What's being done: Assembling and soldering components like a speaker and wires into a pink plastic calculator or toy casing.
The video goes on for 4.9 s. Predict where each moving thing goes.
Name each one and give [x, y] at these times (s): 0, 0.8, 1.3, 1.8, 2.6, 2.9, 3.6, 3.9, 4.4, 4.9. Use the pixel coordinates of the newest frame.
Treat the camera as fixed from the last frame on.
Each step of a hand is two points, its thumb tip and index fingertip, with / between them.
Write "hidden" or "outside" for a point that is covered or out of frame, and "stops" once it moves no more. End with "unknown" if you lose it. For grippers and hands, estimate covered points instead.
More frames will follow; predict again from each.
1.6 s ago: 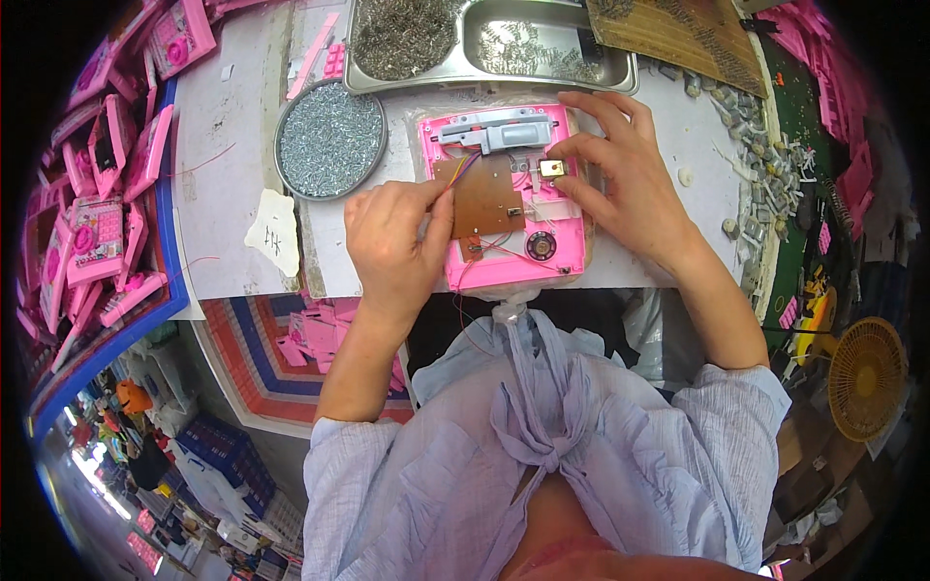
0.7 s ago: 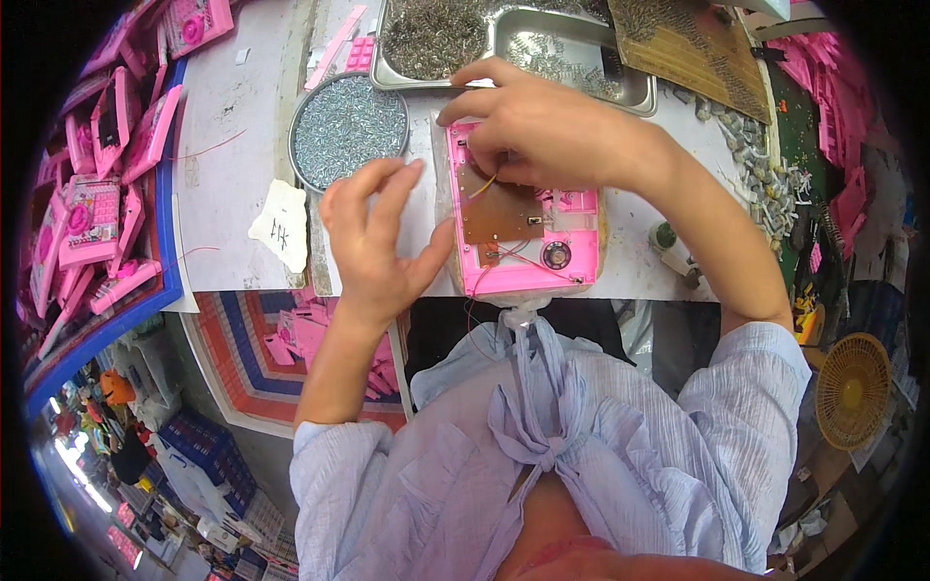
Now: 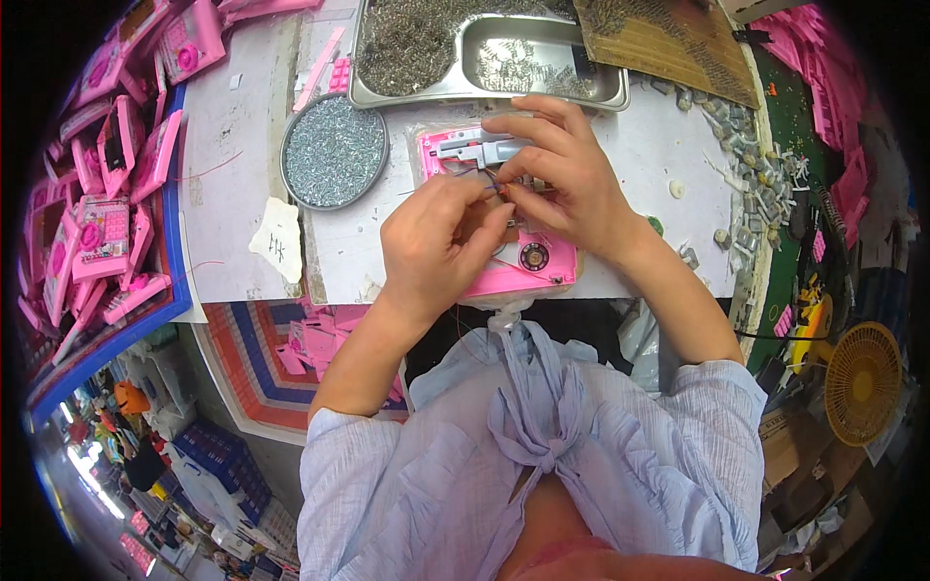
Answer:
black soldering iron: hidden hidden hidden hidden hidden hidden [832, 248] [839, 251] [687, 273] [624, 260]
yellow and blue wire pair: [490, 179] [493, 184] [493, 178] [532, 175] [525, 185] [520, 186] hidden hidden hidden hidden
left hand: [499, 211]/[491, 187] [494, 198]/[494, 185] [430, 186]/[427, 188] [526, 181]/[533, 158] [516, 190]/[516, 181] [507, 194]/[509, 187] [527, 190]/[526, 183] stops
right hand: [517, 186]/[517, 173] [507, 194]/[498, 178] [513, 186]/[507, 175] [547, 177]/[550, 164] [552, 194]/[559, 178] [540, 194]/[551, 185] [827, 296]/[825, 283] [850, 267]/[846, 256] [674, 290]/[693, 260] [611, 272]/[628, 243]

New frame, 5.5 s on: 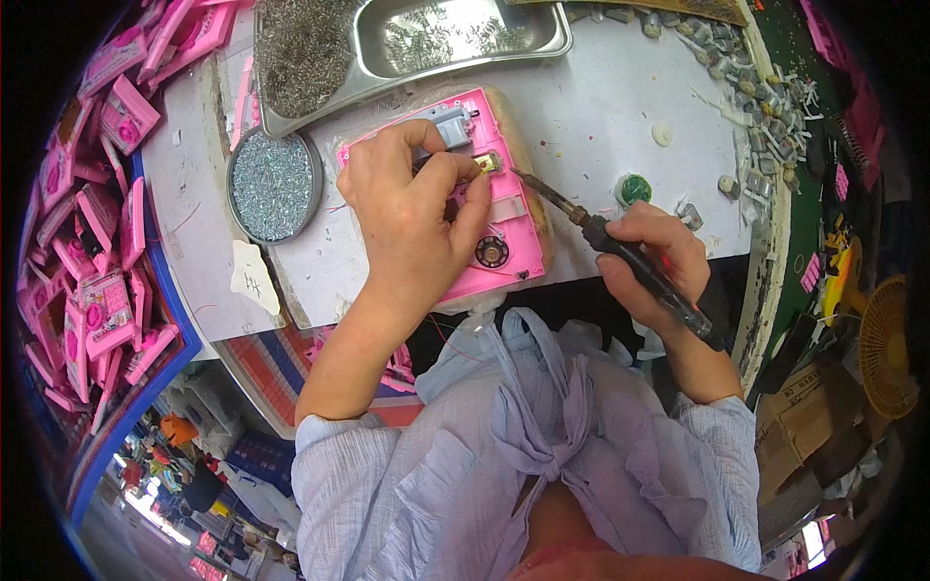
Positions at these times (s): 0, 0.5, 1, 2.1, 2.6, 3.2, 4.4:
black soldering iron: [610, 244] [622, 237] [604, 221] [616, 233] [616, 231] [612, 228] [492, 112]
left hand: [477, 181]/[468, 172] [476, 180]/[465, 169] [475, 172]/[466, 161] [478, 172]/[470, 163] [476, 172]/[470, 160] [478, 171]/[469, 166] [410, 172]/[410, 158]
right hand: [591, 260]/[608, 224] [601, 252]/[622, 215] [585, 239]/[600, 198] [598, 241]/[610, 221] [605, 241]/[618, 216] [597, 239]/[609, 218] [457, 171]/[449, 77]

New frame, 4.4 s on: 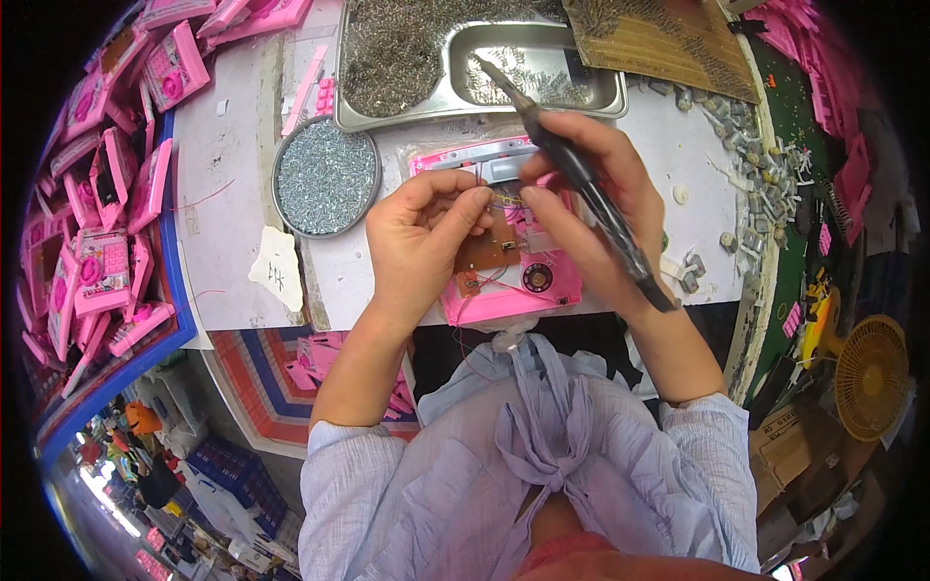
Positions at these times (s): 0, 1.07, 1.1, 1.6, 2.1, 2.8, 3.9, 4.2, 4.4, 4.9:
black soldering iron: [562, 155] [530, 152] [530, 155] [625, 213] [591, 258] [589, 256] [586, 248] [585, 247] [585, 246] [600, 255]
right hand: [529, 200]/[542, 119] [511, 195]/[505, 129] [512, 197]/[506, 131] [589, 237]/[613, 186] [578, 270]/[572, 258] [579, 280]/[565, 256] [578, 256]/[564, 241] [578, 257]/[564, 242] [578, 257]/[564, 242] [592, 265]/[581, 251]

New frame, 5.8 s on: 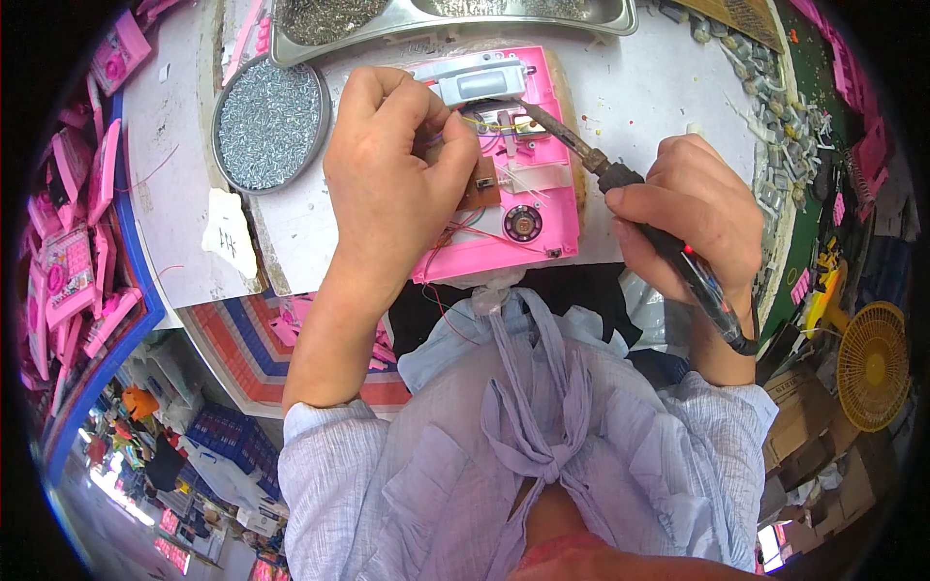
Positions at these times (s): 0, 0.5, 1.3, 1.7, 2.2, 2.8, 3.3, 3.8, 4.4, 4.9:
black soldering iron: [632, 200] [675, 198] [690, 202] [576, 130] [642, 159] [663, 222] [651, 218] [659, 215] [675, 226] [657, 222]
yellow and blue wire pair: [487, 125] [475, 122] [456, 118] stops
thin white wire pair: [516, 179] hidden hidden [517, 153] [521, 171] [513, 206] stops
left hand: [447, 114]/[435, 120] [505, 144]/[490, 131] [508, 191]/[523, 173] [506, 171]/[497, 159] [503, 182]/[503, 167] [489, 209]/[502, 191] [489, 203]/[499, 184] [490, 202]/[501, 185] [487, 214]/[500, 196] [492, 213]/[503, 195]
right hand: [611, 215]/[616, 192] [651, 205]/[667, 188] [668, 205]/[688, 183] [536, 157]/[541, 75] [588, 183]/[604, 122] [643, 230]/[630, 201] [633, 229]/[617, 197] [645, 232]/[634, 196] [658, 241]/[645, 206] [635, 236]/[624, 202]

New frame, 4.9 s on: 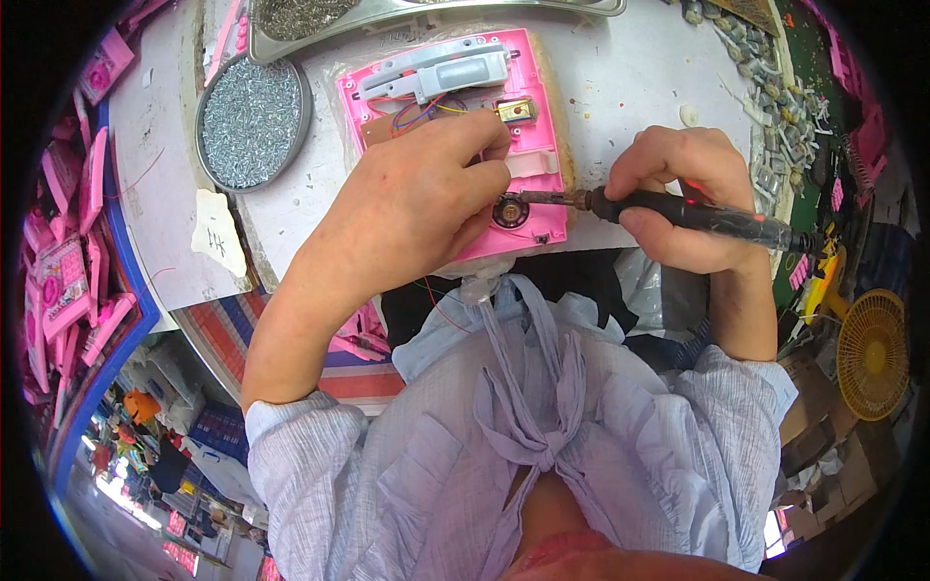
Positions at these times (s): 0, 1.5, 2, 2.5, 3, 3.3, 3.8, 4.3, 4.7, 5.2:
black soldering iron: [650, 208] [869, 218] hidden hidden hidden hidden hidden [870, 187] [870, 187] [868, 300]
yellow and blue wire pair: [436, 106] [436, 106] [436, 106] [475, 105] [482, 107] [490, 105] hidden hidden hidden hidden
thin white wire pair: [507, 196] hidden [488, 174] [488, 174] [488, 174] [488, 174] [488, 174] [488, 174] [488, 174] hidden
left hand: [480, 201]/[490, 183] [433, 205]/[466, 179] [461, 225]/[477, 190] [479, 148]/[487, 116] [482, 147]/[500, 113] [492, 148]/[497, 118] [486, 142]/[500, 102] [485, 124]/[504, 93] [480, 132]/[499, 101] [490, 123]/[504, 101]
right hand: [627, 221]/[615, 187] [866, 196]/[867, 194] [586, 137]/[591, 125] [523, 111]/[555, 112] [536, 111]/[564, 119] [533, 106]/[559, 108] [542, 106]/[561, 112] [603, 130]/[600, 131] [858, 251]/[853, 238] [870, 309]/[859, 309]

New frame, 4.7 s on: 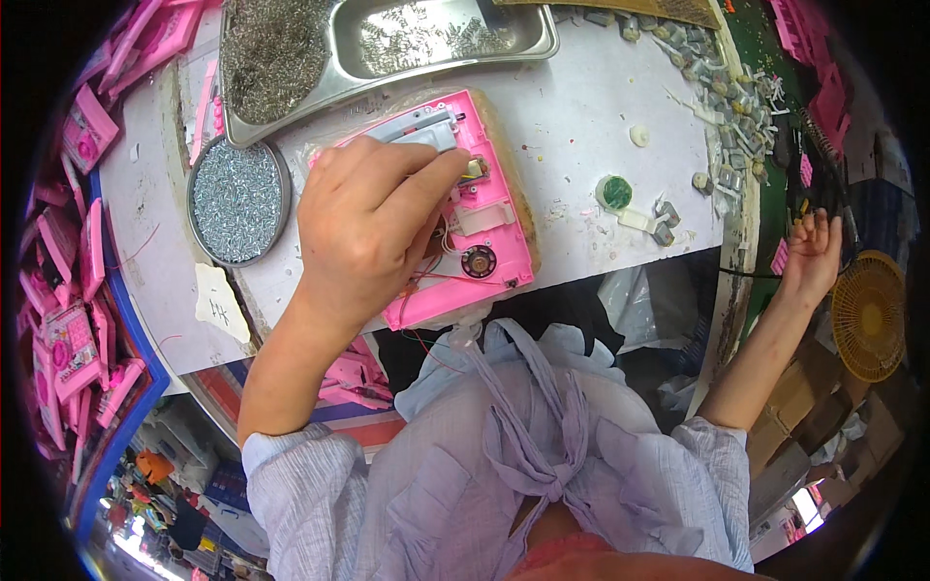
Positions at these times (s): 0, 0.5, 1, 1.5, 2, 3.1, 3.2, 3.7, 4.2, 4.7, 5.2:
black soldering iron: [828, 171] [845, 272] [643, 214] [604, 214] [596, 217] [595, 220] [594, 220] [597, 215] [668, 216] [857, 262] [838, 203]
left hand: [441, 195]/[452, 166] [450, 183]/[457, 163] [455, 181]/[458, 166] [450, 184]/[456, 168] [446, 184]/[457, 166] unknown
right hand: [834, 221]/[827, 210] [857, 273]/[846, 277] [639, 240]/[650, 203] [594, 239]/[605, 204] [585, 245]/[596, 212] [585, 243]/[597, 221] [584, 241]/[597, 220] [592, 237]/[596, 219] [659, 240]/[677, 210] [856, 256]/[860, 253] [835, 184]/[827, 170]

